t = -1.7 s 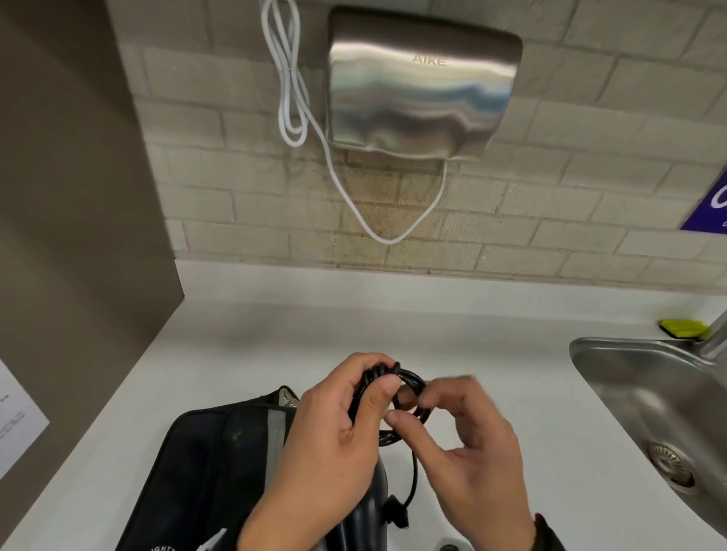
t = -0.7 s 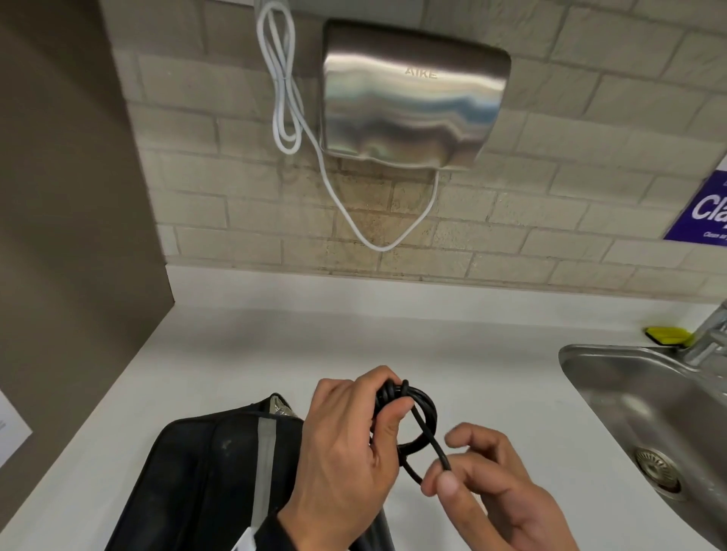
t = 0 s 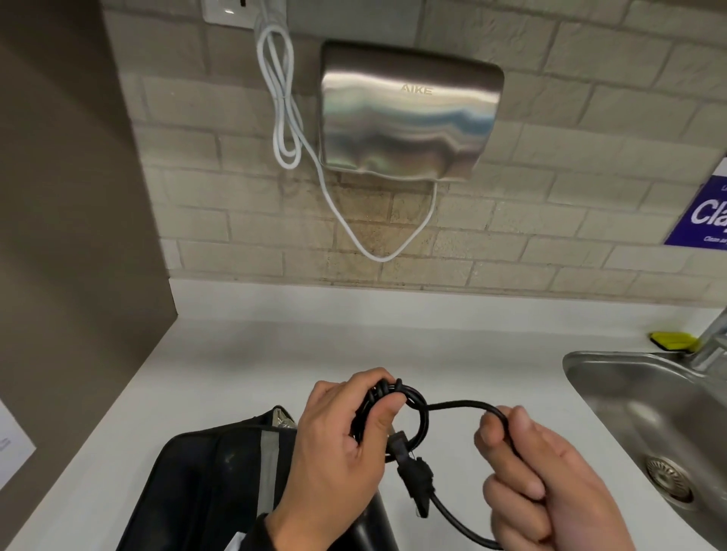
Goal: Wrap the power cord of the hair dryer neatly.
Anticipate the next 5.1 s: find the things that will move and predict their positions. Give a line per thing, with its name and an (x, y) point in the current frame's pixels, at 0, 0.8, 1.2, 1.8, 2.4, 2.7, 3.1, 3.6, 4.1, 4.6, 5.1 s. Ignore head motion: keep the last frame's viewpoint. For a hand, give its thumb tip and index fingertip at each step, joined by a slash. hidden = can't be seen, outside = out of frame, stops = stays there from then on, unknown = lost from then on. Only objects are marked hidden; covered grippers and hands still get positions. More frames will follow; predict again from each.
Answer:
black hair dryer: (373, 531) (372, 525) (365, 533) (373, 528) (388, 506) (392, 510) (385, 511) (375, 512) (386, 519) (381, 521) (379, 535)
black power cord with plug: (394, 415) (385, 408) (396, 439) (392, 437) (385, 407) (387, 391) (378, 384) (381, 390) (399, 405) (399, 416) (400, 422)
left hand: (400, 402)/(404, 383) (394, 404)/(400, 372) (406, 418)/(416, 409) (407, 423)/(408, 412) (397, 403)/(394, 376) (396, 372)/(389, 346) (377, 369)/(383, 358) (386, 367)/(392, 349) (401, 387)/(405, 361) (403, 394)/(406, 375) (415, 404)/(415, 381)
right hand: (518, 388)/(473, 397) (404, 439)/(397, 432) (437, 407)/(416, 420) (426, 408)/(406, 395) (383, 439)/(413, 397) (403, 412)/(391, 413) (376, 400)/(369, 394) (460, 431)/(434, 464) (541, 439)/(466, 431) (535, 439)/(486, 460) (454, 421)/(449, 422)

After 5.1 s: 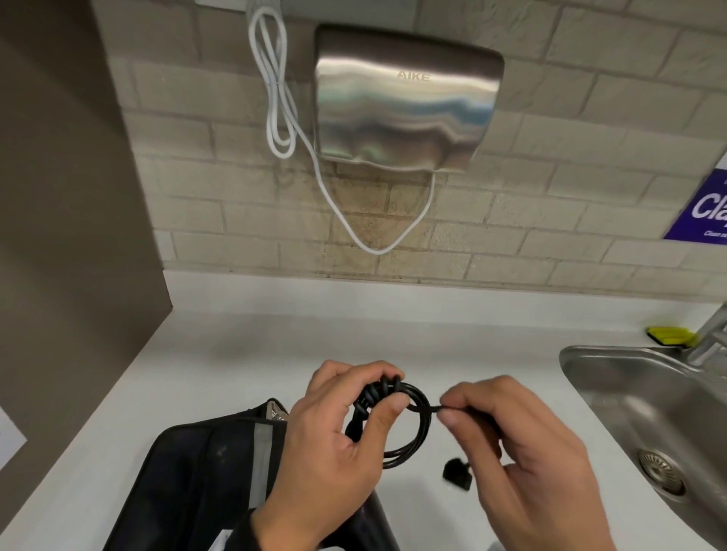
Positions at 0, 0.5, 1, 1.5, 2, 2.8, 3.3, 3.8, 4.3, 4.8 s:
black hair dryer: (367, 531) (371, 526) (375, 522) (379, 518) (383, 528) (375, 534) (376, 523) (359, 506) (363, 519) (364, 518)
black power cord with plug: (391, 417) (399, 431) (387, 410) (382, 402) (375, 400) (386, 405) (392, 409) (386, 414) (386, 425) (383, 413)
left hand: (406, 399)/(407, 375) (432, 419)/(416, 396) (412, 407)/(393, 384) (398, 390)/(382, 378) (399, 381)/(377, 384) (398, 380)/(401, 361) (403, 387)/(398, 360) (423, 431)/(409, 379) (424, 425)/(409, 388) (411, 398)/(401, 373)
right hand: (446, 417)/(441, 418) (415, 386)/(417, 388) (388, 453)/(388, 411) (399, 408)/(396, 407) (390, 419)/(383, 425) (424, 441)/(425, 432) (514, 431)/(448, 406) (483, 410)/(441, 413) (452, 398)/(453, 391) (381, 452)/(396, 398)

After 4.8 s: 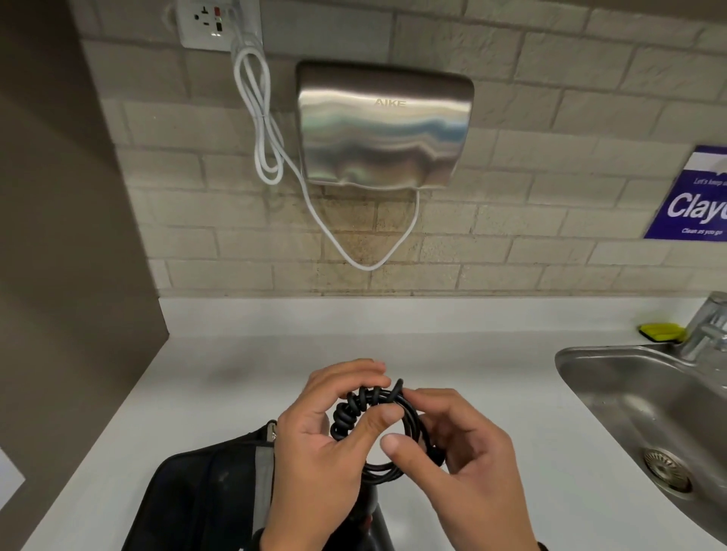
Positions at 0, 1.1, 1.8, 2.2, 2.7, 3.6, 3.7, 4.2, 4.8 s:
black hair dryer: (363, 528) (383, 539) (369, 543) (371, 542) (373, 542) (374, 548) stops
black power cord with plug: (377, 425) (380, 414) (360, 411) (376, 420) (367, 411) (382, 428) (384, 428) (383, 431) (377, 425)
left hand: (402, 407)/(392, 384) (405, 396)/(391, 381) (359, 371)/(354, 366) (379, 381)/(378, 378) (367, 372)/(365, 356) (388, 395)/(400, 377) (395, 394)/(402, 379) (393, 399)/(397, 383) (372, 394)/(381, 376)
right hand: (376, 462)/(390, 409) (397, 424)/(398, 427) (373, 511)/(385, 467) (402, 453)/(406, 428) (433, 432)/(427, 414) (395, 440)/(370, 421) (395, 445)/(370, 430) (397, 452)/(372, 435) (413, 466)/(405, 448)

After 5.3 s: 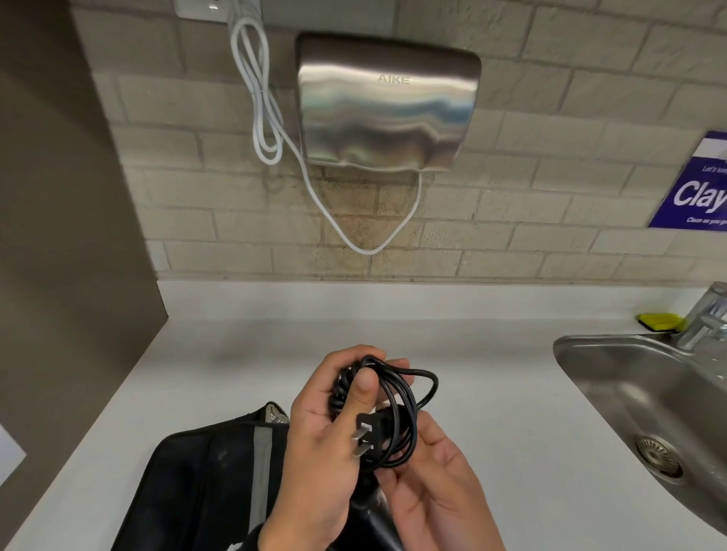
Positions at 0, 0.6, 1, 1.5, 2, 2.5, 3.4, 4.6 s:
black hair dryer: (370, 523) (374, 530) (365, 524) (363, 530) (361, 527) (361, 530) (353, 528) (354, 530)
black power cord with plug: (378, 409) (381, 405) (367, 396) (387, 429) (376, 432) (381, 444) (371, 436) (365, 415)
left hand: (382, 381)/(386, 359) (391, 379)/(396, 365) (381, 366)/(378, 361) (425, 430)/(410, 400) (404, 413)/(401, 392) (414, 430)/(412, 412) (363, 388)/(385, 395) (365, 369)/(379, 358)
right hand: (404, 487)/(390, 440) (382, 464)/(382, 414) (427, 455)/(427, 408) (531, 324)/(484, 323) (412, 389)/(422, 313) (398, 365)/(376, 367) (399, 409)/(380, 398) (466, 431)/(435, 405)

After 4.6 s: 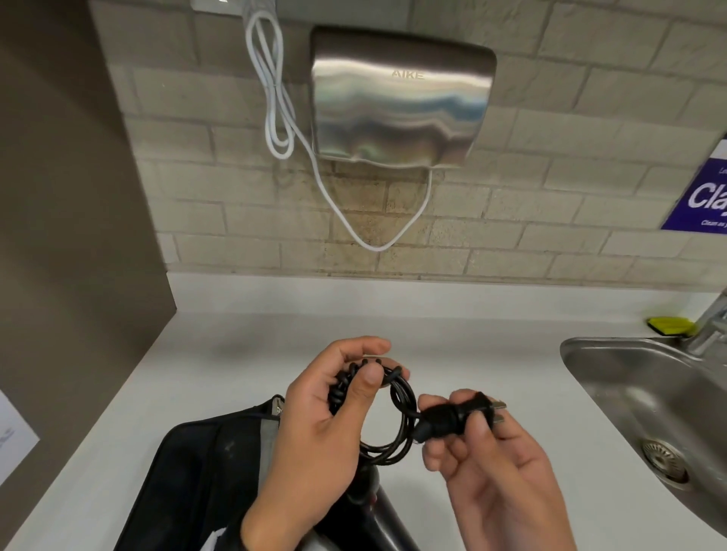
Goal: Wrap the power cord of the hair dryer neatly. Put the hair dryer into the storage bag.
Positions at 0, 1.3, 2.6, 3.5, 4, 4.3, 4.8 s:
black hair dryer: (363, 521) (350, 511) (392, 427) (533, 426) (524, 417) (518, 411) (507, 400)
black power cord with plug: (375, 409) (461, 446) hidden hidden hidden hidden (355, 478)
black storage bag with silver lining: (204, 486) (204, 486) (204, 486) (238, 517) (310, 452) (302, 458) (303, 454)
left hand: (376, 364)/(390, 353) (371, 398)/(374, 359) (347, 486)/(353, 383) (271, 445)/(292, 435) (308, 324)/(295, 320) (327, 317)/(307, 316) (321, 301)/(313, 303)
right hand: (477, 427)/(445, 402) (353, 483)/(371, 472) (414, 514)/(389, 470) (519, 510)/(508, 496) unknown

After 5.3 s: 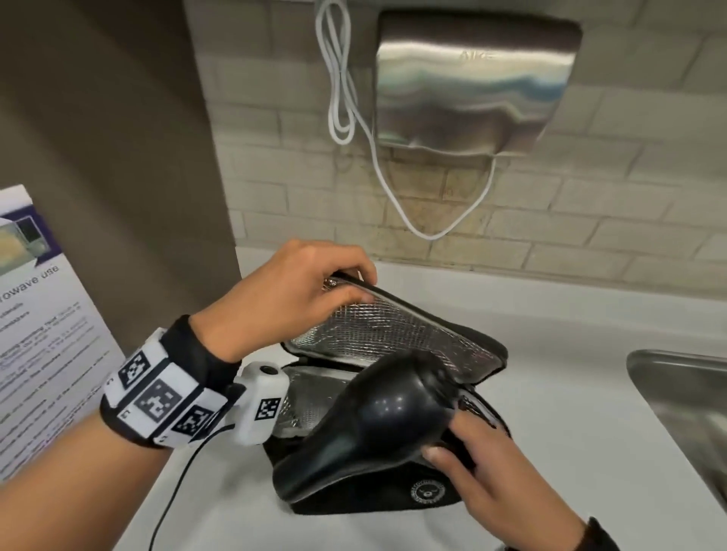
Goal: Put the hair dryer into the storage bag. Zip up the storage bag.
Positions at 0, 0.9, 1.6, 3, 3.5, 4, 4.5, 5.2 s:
black hair dryer: (386, 418) (433, 350) (355, 393) (359, 401) hidden hidden hidden hidden
black storage bag with silver lining: (381, 420) (376, 457) (374, 458) (390, 419) (379, 432) (377, 436) (384, 414) (385, 415)
left hand: (374, 299)/(375, 281) (287, 434)/(300, 433) (284, 477)/(283, 490) (332, 331)/(328, 313) (282, 361)/(291, 389) (417, 321)/(424, 324) unknown
right hand: (427, 447)/(411, 413) (442, 417)/(435, 388) (380, 437)/(386, 413) (399, 443)/(404, 424) (473, 471)/(465, 446) (479, 405)/(456, 395) (480, 405)/(475, 411) (483, 523)/(499, 517)

